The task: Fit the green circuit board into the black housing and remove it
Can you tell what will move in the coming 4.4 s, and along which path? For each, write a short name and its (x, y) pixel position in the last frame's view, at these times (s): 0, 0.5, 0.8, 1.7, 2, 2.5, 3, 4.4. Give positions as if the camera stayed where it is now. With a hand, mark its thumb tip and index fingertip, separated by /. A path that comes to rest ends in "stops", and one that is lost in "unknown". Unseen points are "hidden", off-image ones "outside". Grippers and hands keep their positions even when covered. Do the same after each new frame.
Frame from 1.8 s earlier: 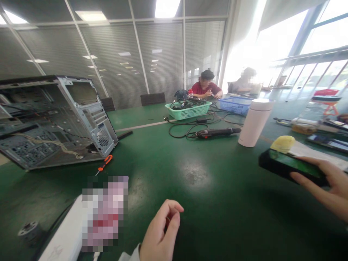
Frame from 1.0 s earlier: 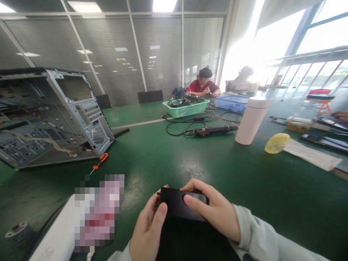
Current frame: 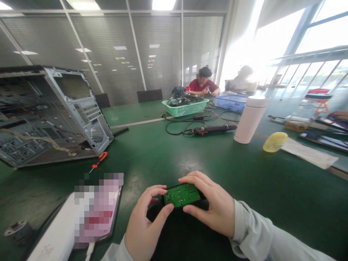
green circuit board with display: (183, 195) (184, 198) (181, 199) (160, 186) (157, 184) (156, 182) (164, 188) (181, 204)
black plastic housing: (184, 198) (185, 200) (186, 198) (192, 182) (194, 179) (194, 186) (259, 161) (286, 167)
left hand: (168, 202)/(167, 195) (170, 207)/(169, 189) (168, 210)/(169, 192) (150, 188)/(163, 193) (149, 191)/(163, 191) (151, 189)/(163, 191) (158, 190)/(162, 188) (178, 216)/(170, 191)
right hand: (184, 208)/(179, 184) (181, 212)/(178, 187) (183, 210)/(177, 175) (190, 184)/(190, 174) (192, 172)/(192, 175) (191, 171)/(179, 192) (259, 164)/(258, 153) (178, 214)/(179, 196)

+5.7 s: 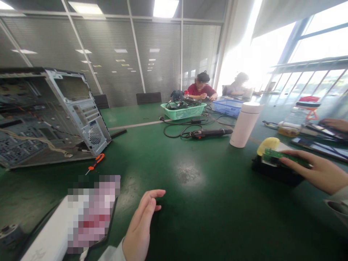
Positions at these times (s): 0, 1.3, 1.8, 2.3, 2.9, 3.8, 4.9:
green circuit board with display: (283, 157) (298, 169) (225, 176) (183, 190) (187, 191) (185, 203) (164, 196)
black plastic housing: (278, 171) (299, 175) (225, 179) (183, 193) (189, 194) (186, 206) (192, 195)
left hand: (154, 196)/(161, 194) (155, 199)/(163, 196) (164, 207)/(164, 192) (164, 208)/(162, 187) (161, 209)/(161, 187) (170, 212)/(168, 202) (150, 192)/(156, 192)
right hand: (282, 156)/(280, 153) (294, 172)/(299, 164) (227, 183)/(226, 169) (186, 201)/(185, 187) (189, 179)/(186, 207) (183, 217)/(182, 191) (186, 205)/(184, 181)

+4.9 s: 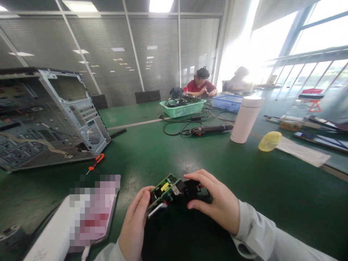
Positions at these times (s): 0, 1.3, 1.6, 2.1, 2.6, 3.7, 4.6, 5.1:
green circuit board with display: (164, 194) (151, 190) (151, 189) (154, 189) (157, 189) (180, 204) (209, 167) hidden
black plastic housing: (191, 193) (195, 190) (188, 186) (244, 176) (300, 166) stops
left hand: (149, 191)/(155, 190) (154, 191)/(156, 200) (153, 188)/(156, 199) (154, 186)/(157, 199) (156, 188)/(160, 198) (166, 215)/(174, 207) (159, 189)/(162, 186) (162, 193)/(166, 190)
right hand: (186, 203)/(184, 179) (193, 181)/(182, 198) (193, 186)/(187, 179) unknown

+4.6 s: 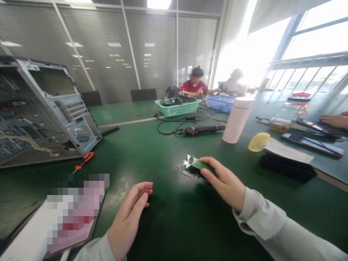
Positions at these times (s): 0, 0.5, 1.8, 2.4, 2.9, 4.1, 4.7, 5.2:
green circuit board with display: (199, 167) hidden (202, 176) (181, 188) (180, 176) (176, 200) (172, 203) (171, 208)
black plastic housing: (287, 166) (287, 166) (200, 179) (182, 186) (182, 175) (177, 201) (174, 205) (174, 210)
left hand: (148, 189)/(151, 185) (151, 193)/(156, 189) (154, 201)/(160, 195) (156, 208)/(162, 205) (155, 202)/(158, 195) (156, 201)/(157, 201) (154, 209)/(155, 204) (168, 221)/(165, 197)

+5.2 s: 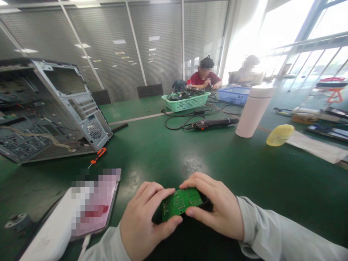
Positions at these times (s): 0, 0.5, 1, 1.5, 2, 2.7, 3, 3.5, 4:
green circuit board with display: (182, 203) (163, 186) (162, 191) (154, 180) (155, 181) (158, 181) (167, 192) (175, 199) (194, 181)
black plastic housing: (186, 206) (188, 208) (201, 177) (196, 177) (269, 152) (293, 155) stops
left hand: (179, 215)/(175, 192) (150, 181)/(157, 188) (158, 183)/(169, 201) (153, 182)/(164, 185) (153, 181)/(165, 187) (153, 181)/(160, 180) (170, 200)/(165, 191) (168, 204)/(167, 188) (154, 184)/(164, 183)
right hand: (183, 211)/(180, 190) (187, 207)/(180, 172) (202, 158)/(189, 172) (195, 168)/(179, 184) (266, 155)/(266, 143) (255, 162)/(248, 142) (205, 192)/(194, 165) (169, 207)/(175, 195) (186, 174)/(180, 190)

